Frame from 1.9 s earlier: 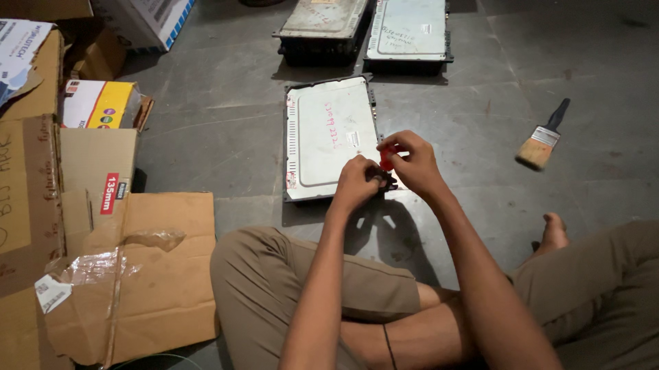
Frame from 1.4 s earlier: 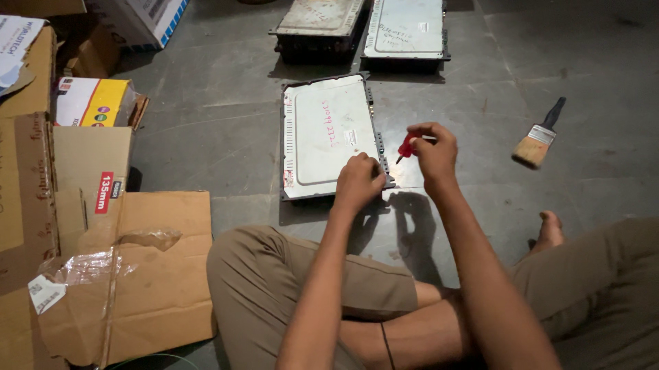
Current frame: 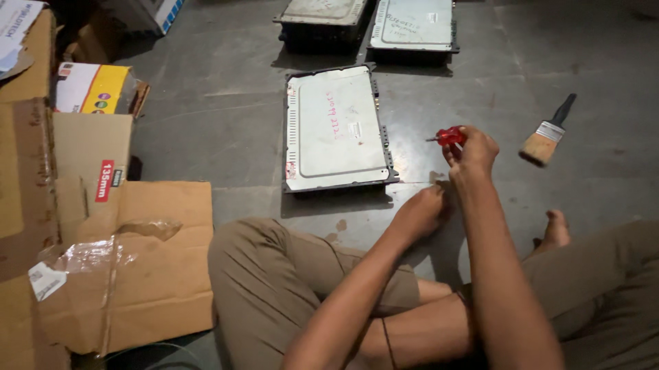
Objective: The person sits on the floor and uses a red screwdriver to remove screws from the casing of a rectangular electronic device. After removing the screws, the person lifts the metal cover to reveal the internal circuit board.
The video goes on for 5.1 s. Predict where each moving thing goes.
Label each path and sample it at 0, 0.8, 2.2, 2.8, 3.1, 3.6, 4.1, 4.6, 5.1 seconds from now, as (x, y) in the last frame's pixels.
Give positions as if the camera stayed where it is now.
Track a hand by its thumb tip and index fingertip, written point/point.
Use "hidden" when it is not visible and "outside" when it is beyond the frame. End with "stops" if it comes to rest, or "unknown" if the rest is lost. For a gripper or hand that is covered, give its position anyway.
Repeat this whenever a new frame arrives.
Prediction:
red screwdriver: (448, 137) (395, 171) hidden hidden hidden hidden hidden (415, 182) (422, 141)
rectangular electronic device with black casing: (336, 133) (332, 133) (367, 132) (365, 128) (374, 119) (370, 135) (356, 123) (350, 129) (354, 115)
white metal cover with pink writing: (336, 128) (332, 130) (367, 126) (364, 122) (374, 114) (370, 131) (356, 119) (352, 126) (356, 112)
left hand: (443, 208)/(443, 202) (286, 169)/(284, 165) (305, 137)/(297, 141) (294, 135)/(285, 125) (350, 184)/(337, 167) (312, 135)/(289, 117) (311, 154)/(292, 145) (313, 176)/(303, 176) (334, 160)/(335, 160)
right hand: (465, 128)/(466, 127) (401, 161)/(388, 163) (401, 184)/(415, 190) (404, 186)/(419, 166) (437, 144)/(450, 137) (368, 176)/(375, 184) (387, 152)/(396, 155) (405, 159)/(417, 177) (413, 139)/(419, 129)

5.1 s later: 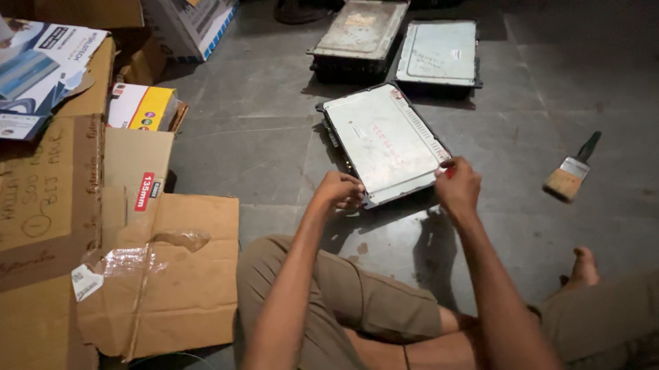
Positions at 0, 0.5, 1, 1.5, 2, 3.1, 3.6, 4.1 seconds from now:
red screwdriver: (449, 173) (384, 186) (380, 186) (377, 186) (371, 180) (367, 184) hidden hidden
left hand: (361, 187)/(362, 187) (364, 190)/(372, 181) (365, 189)/(372, 181) (367, 192)/(371, 183) (370, 188)/(361, 168) (359, 169)/(357, 161) (421, 127)/(399, 93) (403, 181)/(402, 177)
right hand: (440, 171)/(446, 162) (372, 191)/(384, 176) (376, 194)/(379, 179) (370, 194)/(373, 180) (374, 172)/(372, 165) (375, 174)/(368, 185) (364, 181)/(364, 178) (384, 187)/(371, 181)

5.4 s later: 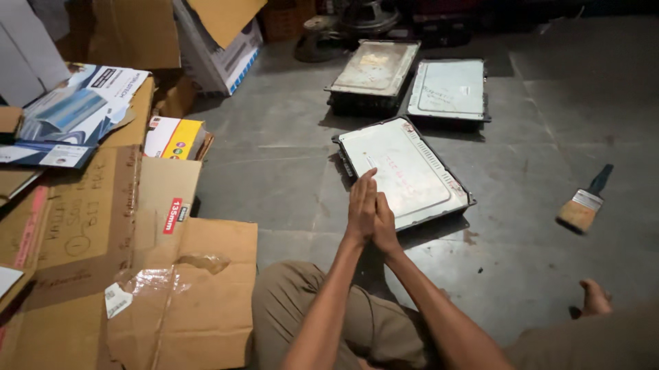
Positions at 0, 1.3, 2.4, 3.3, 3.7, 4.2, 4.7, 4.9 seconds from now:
left hand: (371, 182)/(377, 170) (375, 182)/(388, 181) (369, 180)/(389, 190) (359, 176)/(388, 192) (356, 174)/(386, 189) (355, 175)/(385, 188) (350, 177)/(380, 190) (349, 178)/(378, 190)
right hand: (367, 202)/(365, 199) (370, 224)/(373, 210) (373, 217)/(373, 197) (375, 211)/(373, 196) (378, 215)/(372, 197) (376, 211)/(373, 192) (373, 208)/(380, 198) (375, 217)/(370, 201)

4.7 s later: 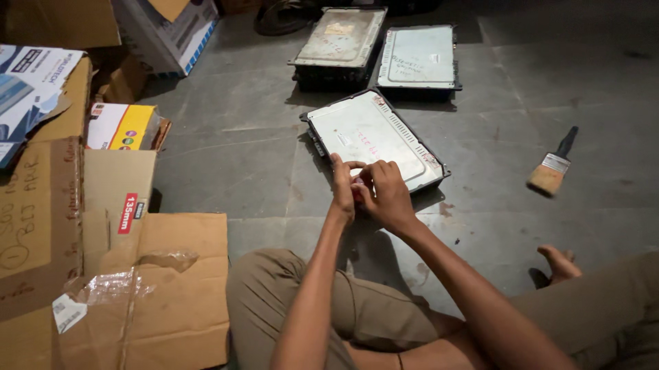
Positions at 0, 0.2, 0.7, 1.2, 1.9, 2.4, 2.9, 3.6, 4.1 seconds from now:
left hand: (331, 156)/(363, 168) (330, 157)/(361, 168) (329, 159)/(360, 170) (329, 160)/(361, 169) (325, 159)/(357, 167) (325, 157)/(357, 163) (324, 157)/(359, 162) (325, 155)/(356, 156) (324, 156)/(355, 157)
right hand: (358, 186)/(364, 175) (360, 196)/(354, 179) (362, 196)/(351, 179) (355, 193)/(350, 179) (352, 190)/(348, 175) (353, 191)/(350, 180) (354, 190)/(355, 181) (359, 190)/(354, 178) (358, 194)/(349, 179)

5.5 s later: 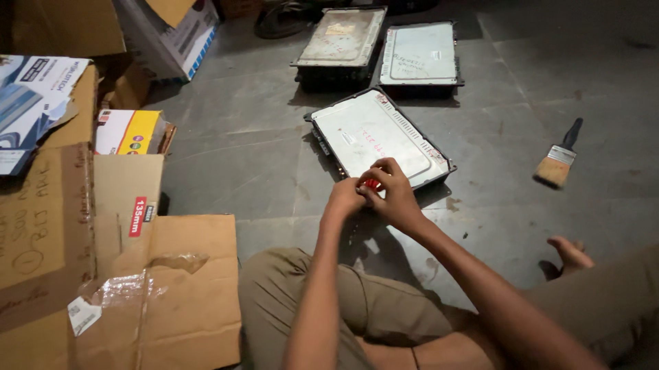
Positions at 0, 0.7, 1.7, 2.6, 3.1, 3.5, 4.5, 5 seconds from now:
red screwdriver: (371, 185) (367, 189) (370, 189) (417, 176) hidden hidden hidden (461, 214)
left hand: (366, 196)/(364, 189) (364, 198)/(360, 192) (366, 199)/(364, 194) (366, 203)/(361, 203) (364, 202)/(357, 203) (364, 201)/(356, 200) (365, 202)/(356, 205) (363, 191)/(356, 195)
right hand: (364, 191)/(363, 180) (369, 192)/(361, 174) (371, 195)/(364, 172) (409, 180)/(415, 167) (431, 204)/(451, 168) (444, 215)/(449, 201) (433, 167)/(439, 163) (448, 160)/(448, 155)

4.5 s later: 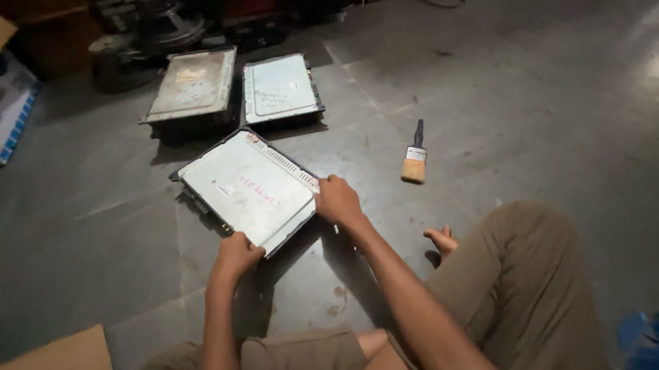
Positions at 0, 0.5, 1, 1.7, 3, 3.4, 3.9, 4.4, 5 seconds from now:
white metal cover with pink writing: (251, 189) (251, 189) (251, 189) (251, 189) (251, 189) (251, 189) (253, 186) (260, 183) (258, 168)
left hand: (261, 248)/(252, 253) (254, 239)/(248, 245) (219, 222)/(219, 222) (215, 214)/(240, 234) (258, 245)/(249, 241) (266, 246)/(258, 239) (270, 247)/(268, 240) (272, 247)/(273, 242) (280, 228)/(270, 223)
right hand: (317, 195)/(323, 189) (330, 183)/(329, 178) (347, 176)/(338, 173) (331, 180)/(331, 175) (272, 250)/(271, 240) (283, 232)/(286, 223) (313, 197)/(319, 193) (292, 216)/(295, 220) (303, 192)/(301, 198)

